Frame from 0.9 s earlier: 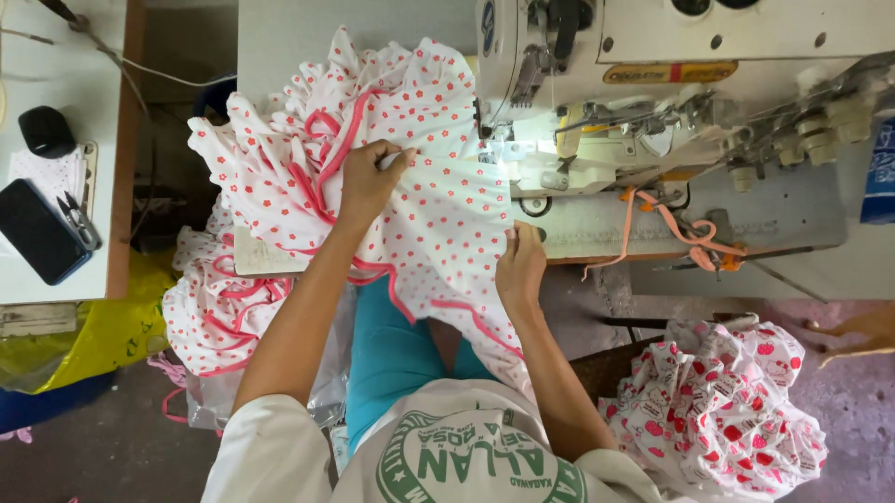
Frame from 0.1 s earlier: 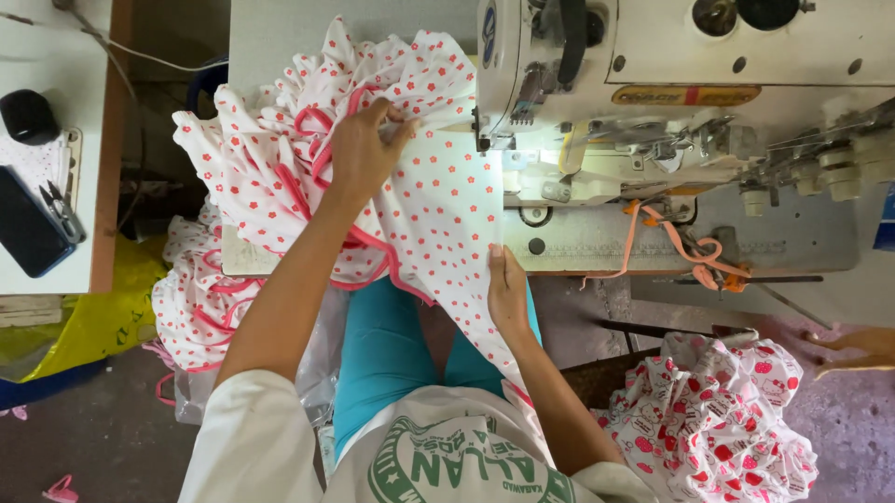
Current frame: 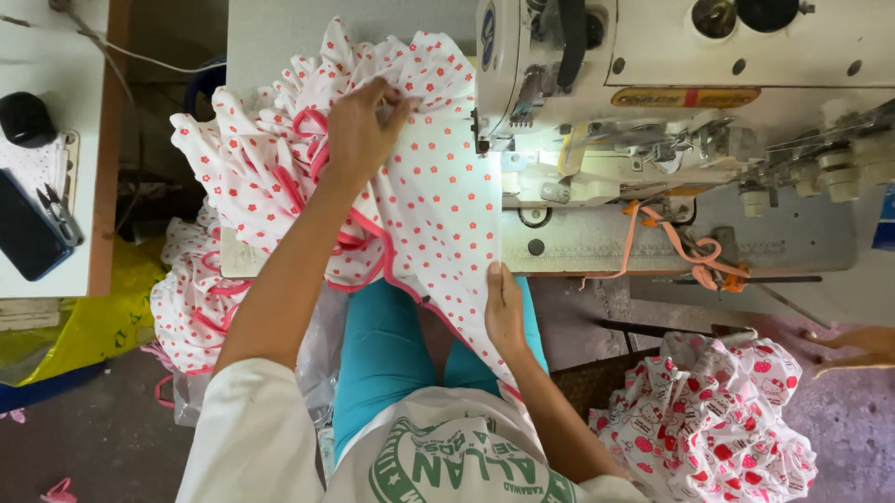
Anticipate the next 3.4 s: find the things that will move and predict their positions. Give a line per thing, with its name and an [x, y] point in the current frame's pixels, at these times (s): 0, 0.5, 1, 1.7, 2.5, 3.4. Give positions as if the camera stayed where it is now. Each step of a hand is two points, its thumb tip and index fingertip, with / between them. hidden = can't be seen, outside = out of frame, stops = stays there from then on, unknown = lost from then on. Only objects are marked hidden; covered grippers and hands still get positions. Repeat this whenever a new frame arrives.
white floral garment with pink trim: [406, 175] [404, 174] [398, 166] [399, 154] [393, 168] [387, 133]
left hand: [414, 101]/[395, 102] [402, 49]/[377, 27] [393, 189]/[386, 197] [401, 79]/[389, 91] [362, 217]/[361, 216] [356, 77]/[349, 84]
right hand: [493, 264]/[487, 286] [488, 248]/[486, 275] [494, 259]/[484, 277] [495, 261]/[498, 287] [489, 337]/[489, 342] [498, 254]/[489, 283]

